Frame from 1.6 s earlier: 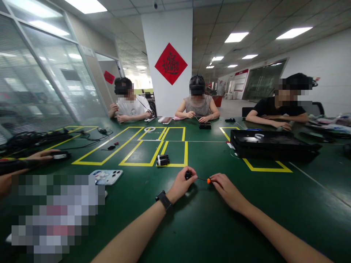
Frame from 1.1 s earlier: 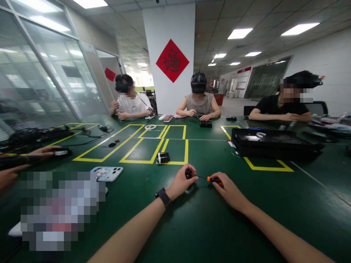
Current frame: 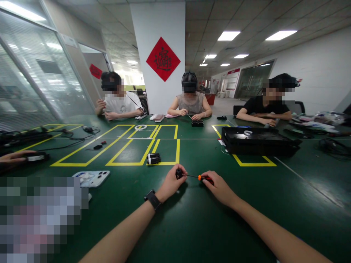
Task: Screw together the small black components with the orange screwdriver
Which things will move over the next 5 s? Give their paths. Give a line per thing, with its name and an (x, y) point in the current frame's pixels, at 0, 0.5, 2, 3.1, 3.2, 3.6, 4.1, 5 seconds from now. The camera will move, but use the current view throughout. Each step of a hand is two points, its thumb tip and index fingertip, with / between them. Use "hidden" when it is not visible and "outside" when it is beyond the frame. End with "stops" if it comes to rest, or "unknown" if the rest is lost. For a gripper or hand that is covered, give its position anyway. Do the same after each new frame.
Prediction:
orange and black screwdriver: (202, 178) (203, 178) (203, 181) (201, 193) stops
small black component assembly: (179, 173) (178, 173) (178, 176) (179, 179) stops
left hand: (186, 177)/(186, 173) (186, 176)/(185, 172) (178, 166)/(182, 174) (181, 168)/(184, 175) stops
right hand: (205, 180)/(201, 178) (205, 180)/(201, 177) (206, 179)/(202, 182) (201, 196)/(197, 190) (201, 197)/(196, 192) (201, 194)/(197, 189) (198, 198)/(195, 190) (200, 198)/(195, 187)

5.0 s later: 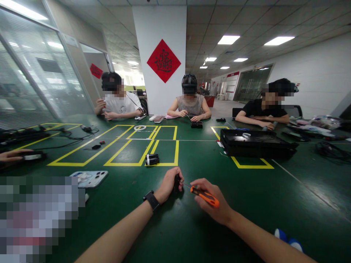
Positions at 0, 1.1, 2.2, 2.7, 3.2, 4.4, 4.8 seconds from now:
right hand: (197, 199)/(192, 189) (196, 199)/(192, 189) (199, 201)/(194, 193) (198, 202)/(194, 197) (197, 204)/(193, 195) (200, 194)/(195, 188) (199, 198)/(195, 192)

